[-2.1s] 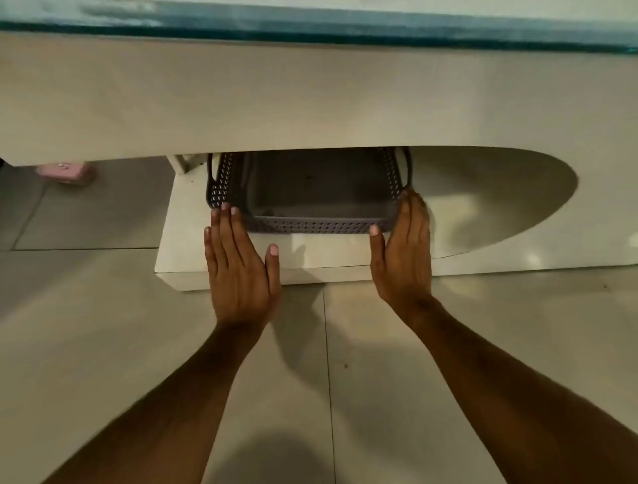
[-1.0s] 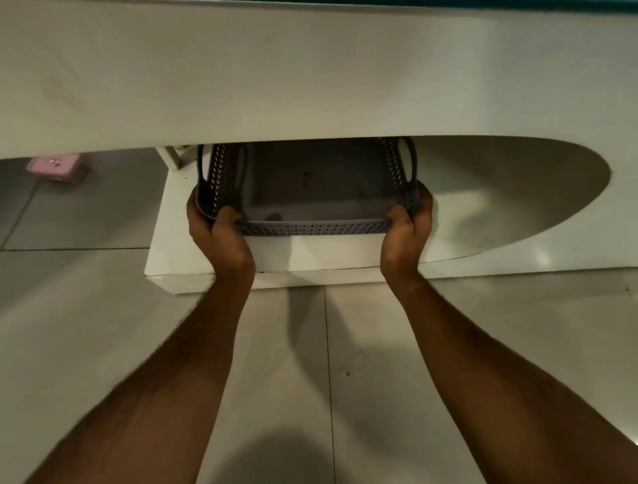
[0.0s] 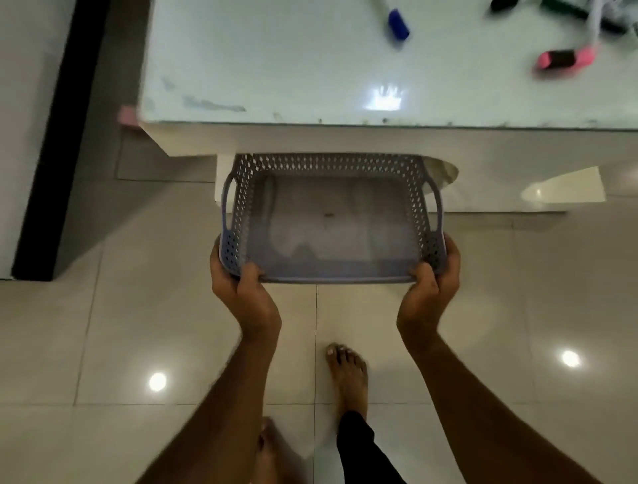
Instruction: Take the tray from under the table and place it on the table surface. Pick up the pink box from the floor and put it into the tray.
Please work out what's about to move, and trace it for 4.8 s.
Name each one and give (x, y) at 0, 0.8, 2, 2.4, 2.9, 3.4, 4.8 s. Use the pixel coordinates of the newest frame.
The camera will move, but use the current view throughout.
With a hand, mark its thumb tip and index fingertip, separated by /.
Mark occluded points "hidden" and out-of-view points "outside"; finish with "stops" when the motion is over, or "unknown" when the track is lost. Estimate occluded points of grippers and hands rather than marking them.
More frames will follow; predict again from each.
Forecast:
gray perforated tray: (332, 218) (324, 98) (328, 10) (331, 4) (344, 23) stops
small pink box: (128, 117) (128, 117) (128, 117) (128, 117) (128, 117) (128, 117) outside
left hand: (257, 266)/(234, 236) (183, 166)/(134, 105) (253, 38)/(209, 5) outside outside (36, 71)/outside outside
right hand: (415, 270)/(432, 238) (467, 177)/(507, 117) (431, 53)/(456, 12) (429, 11)/outside outside (89, 48)/(98, 17) outside

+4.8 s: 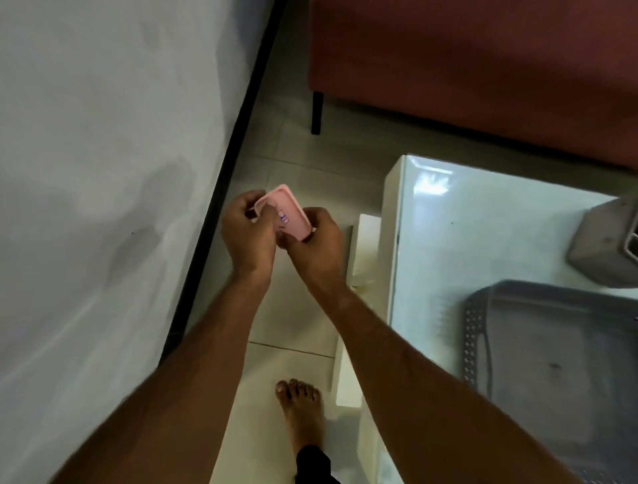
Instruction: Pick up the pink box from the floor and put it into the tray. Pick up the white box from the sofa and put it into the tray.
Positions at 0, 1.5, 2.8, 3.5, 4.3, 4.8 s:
small pink box: (284, 214) (510, 327) hidden hidden hidden (473, 341)
left hand: (268, 203)/(264, 193) (542, 296)/(523, 247) outside outside outside outside
right hand: (272, 231)/(295, 214) (571, 325)/(583, 301) outside outside outside outside

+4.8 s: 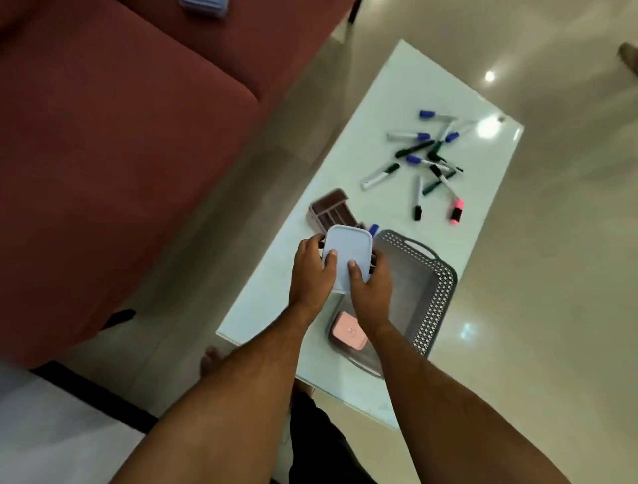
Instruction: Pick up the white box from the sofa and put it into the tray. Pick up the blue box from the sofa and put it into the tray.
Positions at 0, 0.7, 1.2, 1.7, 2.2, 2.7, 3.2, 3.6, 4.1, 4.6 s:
teal box with white lid: (348, 256) (386, 292) (378, 290) (379, 288) (371, 293) stops
square blue box: (204, 6) (204, 6) (204, 6) (204, 6) (204, 6) (204, 6) (204, 6) (204, 6) outside (219, 56)
left hand: (333, 248)/(322, 237) (382, 301)/(371, 273) (379, 306)/(367, 279) (372, 314)/(365, 280) (331, 239)/(324, 210) (180, 105)/(162, 66) (142, 8)/outside outside outside (208, 59)/(193, 37)
right hand: (352, 261)/(367, 248) (382, 301)/(396, 296) (376, 297)/(394, 286) (379, 297)/(400, 287) (368, 248)/(390, 227) (234, 115)/(265, 94) (193, 10)/outside outside outside (224, 63)/(243, 45)

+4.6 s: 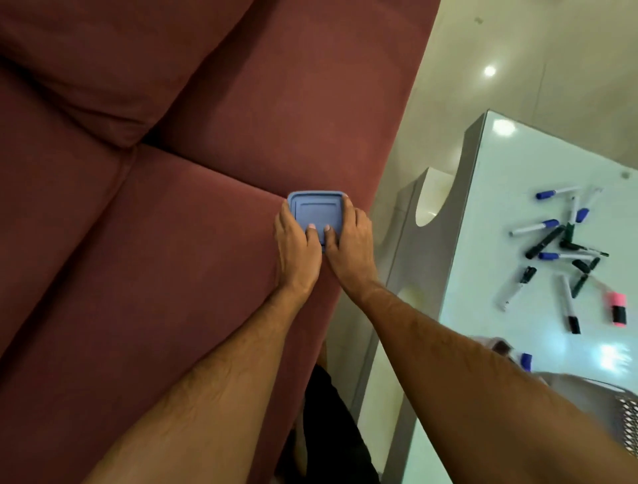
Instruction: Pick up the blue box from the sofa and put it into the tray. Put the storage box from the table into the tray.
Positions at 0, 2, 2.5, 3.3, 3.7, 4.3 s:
square blue box: (317, 215) (619, 429) (611, 418) (609, 416) (617, 421) (610, 425)
left hand: (310, 228)/(284, 202) (635, 448)/(606, 404) (619, 446)/(598, 398) (607, 430)/(592, 396) (618, 445)/(599, 400) (576, 437)/(535, 428)
right hand: (329, 226)/(346, 197) (629, 442)/(631, 418) (610, 441)/(634, 412) (594, 441)/(633, 411) (619, 440)/outside (588, 398)/(587, 365)

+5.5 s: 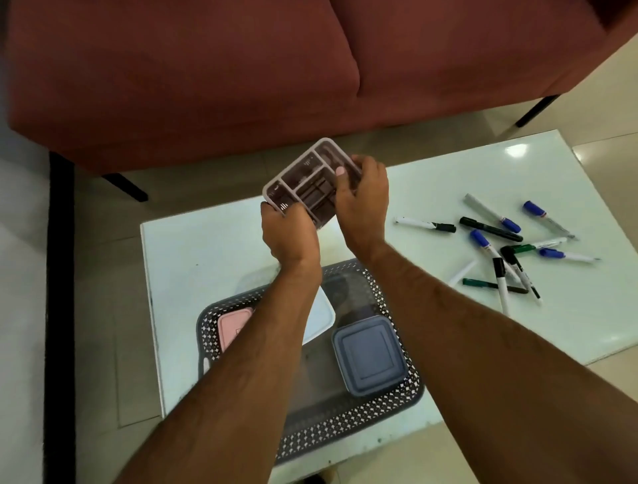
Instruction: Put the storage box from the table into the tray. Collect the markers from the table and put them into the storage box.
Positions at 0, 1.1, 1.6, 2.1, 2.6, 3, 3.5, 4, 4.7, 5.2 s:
mauve compartment storage box: (313, 185) (287, 408) (288, 396) (290, 390) (295, 391) stops
white marker with black cap: (462, 273) (462, 273) (462, 273) (462, 273) (462, 273) (462, 273) (456, 262) (451, 231) (450, 213) (248, 375)
white marker with black cap: (426, 225) (426, 225) (426, 225) (426, 225) (426, 225) (426, 225) (426, 225) (418, 223) (447, 225) (263, 359)
thin green marker: (492, 285) (492, 285) (492, 285) (492, 285) (492, 285) (492, 285) (492, 285) (475, 280) (486, 240) (377, 330)
white marker with black cap: (501, 285) (501, 285) (501, 285) (501, 285) (501, 285) (501, 285) (492, 276) (479, 281) (490, 246) (383, 326)
left hand: (295, 206)/(286, 188) (248, 412)/(236, 384) (267, 401)/(246, 377) (271, 398)/(251, 374) (379, 342)/(344, 320) (465, 287)/(459, 266) (446, 284)/(448, 267) (435, 238)/(442, 227) (454, 232)/(444, 221) (283, 359)/(264, 356)
right hand: (344, 170)/(348, 163) (324, 395)/(323, 385) (329, 387)/(318, 372) (335, 389)/(323, 372) (415, 340)/(404, 328) (504, 288)/(511, 276) (502, 295)/(497, 279) (494, 293)/(485, 276) (494, 263)/(488, 251) (363, 332)/(378, 316)

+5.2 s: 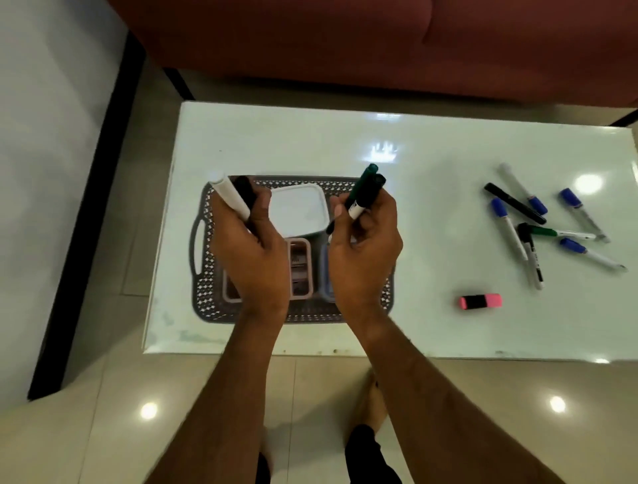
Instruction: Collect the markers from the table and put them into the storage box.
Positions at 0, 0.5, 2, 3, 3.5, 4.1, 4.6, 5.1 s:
white marker with black cap: (229, 197) (198, 239) (223, 256) (233, 247) (233, 247) hidden hidden hidden
white marker with black cap: (246, 193) (208, 237) hidden (220, 243) (220, 243) hidden hidden hidden
thin green marker: (355, 194) (313, 225) (284, 237) (289, 236) (289, 236) hidden hidden hidden
white marker with black cap: (363, 201) (318, 238) (304, 246) (303, 251) (303, 251) hidden hidden hidden
white marker with blue cap: (509, 229) (509, 229) (509, 229) (509, 229) (509, 229) (508, 218) (518, 207) (517, 209)
black and white marker: (531, 254) (531, 254) (531, 254) (531, 254) (531, 254) (530, 245) (554, 242) (543, 234)
left hand: (263, 191)/(247, 186) (217, 236)/(205, 230) (225, 245)/(218, 233) (256, 238)/(213, 229) (433, 216)/(409, 189) (523, 219)/(501, 221) (521, 212)/(517, 204) (501, 213)/(517, 204)
right hand: (343, 204)/(361, 184) (301, 239)/(322, 220) (294, 249)/(298, 227) (332, 248)/(347, 222) (506, 249)/(516, 231) (537, 254)/(538, 247) (566, 253)/(561, 240) (569, 245)/(552, 230)

